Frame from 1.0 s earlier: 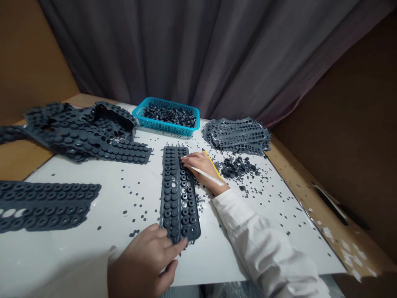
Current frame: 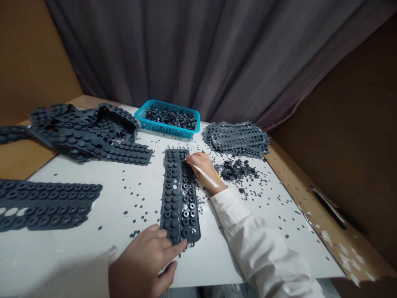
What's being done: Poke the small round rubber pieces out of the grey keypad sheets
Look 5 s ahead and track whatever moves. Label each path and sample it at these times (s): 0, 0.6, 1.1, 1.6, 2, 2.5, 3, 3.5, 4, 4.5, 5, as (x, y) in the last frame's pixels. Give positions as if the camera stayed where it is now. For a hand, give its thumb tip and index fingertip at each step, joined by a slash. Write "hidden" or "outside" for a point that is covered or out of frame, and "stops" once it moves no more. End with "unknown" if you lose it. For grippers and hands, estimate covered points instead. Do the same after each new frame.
thin white poking stick: (205, 175) (209, 166) (213, 164) (217, 163) (215, 164) (215, 166) (215, 167) (216, 169) (214, 170) (215, 168) (218, 164)
left hand: (168, 255)/(187, 244) (169, 253)/(187, 246) (169, 255)/(188, 247) (182, 166)/(182, 165) (183, 166)/(183, 167) (182, 166)/(182, 169) (182, 165)/(182, 169) (183, 165)/(182, 169) (182, 165)/(182, 169) (182, 166)/(182, 168) (183, 167)/(183, 165)
right hand: (188, 162)/(184, 162) (186, 165)/(185, 165) (193, 153)/(190, 152) (192, 162)/(191, 163) (191, 166)/(188, 166) (191, 165)/(188, 165) (190, 167)/(188, 166) (190, 166)/(187, 166) (190, 166)/(187, 167) (192, 163)/(189, 164) (194, 162)/(191, 162)

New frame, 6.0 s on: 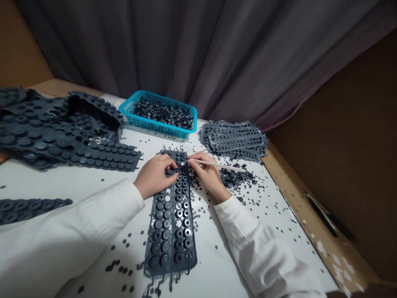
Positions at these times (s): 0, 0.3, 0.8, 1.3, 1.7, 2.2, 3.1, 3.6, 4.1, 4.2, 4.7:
thin white poking stick: (218, 165) (210, 174) (203, 178) (208, 165) (204, 173) (209, 161) (205, 167) (209, 161) (206, 158) (206, 158) (206, 165)
right hand: (189, 162)/(187, 162) (183, 168)/(181, 167) (182, 167)/(177, 167) (183, 163)/(181, 162) (182, 161)/(178, 160) (187, 156)/(183, 154) (182, 159)/(179, 158) (187, 153)/(183, 152) (183, 159)/(181, 159) (183, 159)/(181, 159) (182, 159)/(178, 157)

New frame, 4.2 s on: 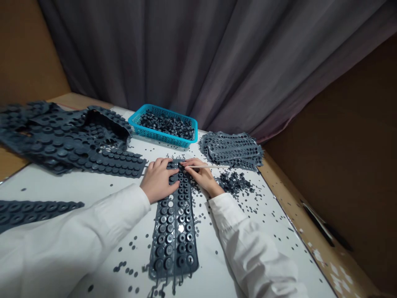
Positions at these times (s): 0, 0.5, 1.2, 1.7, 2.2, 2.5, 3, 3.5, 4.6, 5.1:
thin white poking stick: (207, 166) (206, 173) (210, 167) (208, 168) (208, 164) (214, 159) (250, 159) outside outside outside
right hand: (186, 167)/(183, 166) (184, 166)/(180, 164) (189, 160)/(186, 160) (184, 164)/(181, 163) (187, 157)/(184, 156) (193, 156)/(191, 157) (213, 162)/(209, 162) (185, 293)/(177, 289) (180, 294)/(174, 283) (179, 284)/(172, 280)

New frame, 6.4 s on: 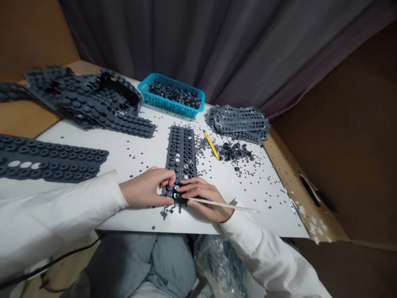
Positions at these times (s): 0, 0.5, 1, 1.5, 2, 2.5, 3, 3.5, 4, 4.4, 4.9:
thin white poking stick: (222, 204) (216, 219) (216, 232) (219, 205) (216, 213) (217, 200) (216, 210) (218, 189) stops
left hand: (172, 199)/(168, 189) (172, 195)/(167, 191) (170, 194)/(168, 182) (171, 195)/(169, 187) (172, 196)/(169, 188) (172, 196)/(168, 187) (172, 196)/(168, 187) (172, 197)/(167, 187) (175, 181)/(176, 180) stops
right hand: (189, 203)/(183, 200) (182, 207)/(178, 204) (184, 198)/(180, 197) (186, 199)/(181, 196) (183, 199)/(178, 194) (186, 188)/(182, 187) (183, 187)/(178, 184) (188, 181)/(184, 177) (186, 187)/(181, 184) stops

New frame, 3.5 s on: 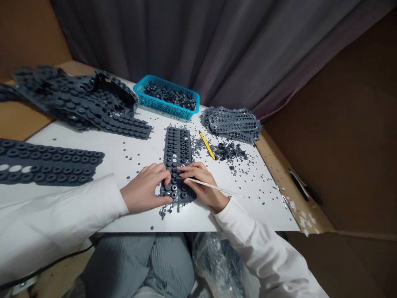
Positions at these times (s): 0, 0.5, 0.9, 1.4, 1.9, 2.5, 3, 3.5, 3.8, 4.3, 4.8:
thin white poking stick: (214, 187) (215, 190) (214, 186) (213, 188) (214, 190) (213, 197) (220, 183) (213, 191) (208, 207) (212, 192) (213, 191)
left hand: (170, 197)/(165, 187) (173, 181)/(173, 180) (172, 180)/(172, 181) (171, 180)/(172, 182) (171, 180)/(171, 182) (172, 180)/(172, 182) stops
right hand: (185, 180)/(181, 177) (183, 187)/(178, 184) (183, 185)/(178, 182) (183, 186)/(178, 184) (184, 186)/(179, 185) (186, 182)/(181, 183) (191, 178)/(187, 177) (182, 185)/(177, 183) (178, 191)/(173, 187) (184, 183)/(179, 178) (183, 184)/(180, 182)

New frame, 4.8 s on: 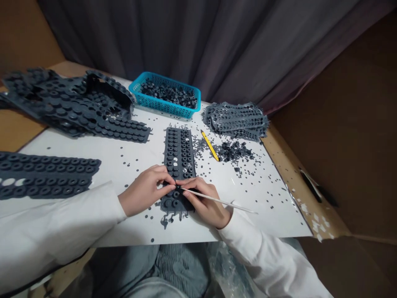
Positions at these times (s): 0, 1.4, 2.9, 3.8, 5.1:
thin white poking stick: (217, 200) (211, 222) (224, 196) (210, 212) (212, 188)
right hand: (184, 192)/(181, 191) (184, 194)/(179, 190) (190, 188)/(187, 188) (181, 192)/(176, 192) (183, 183)/(179, 184)

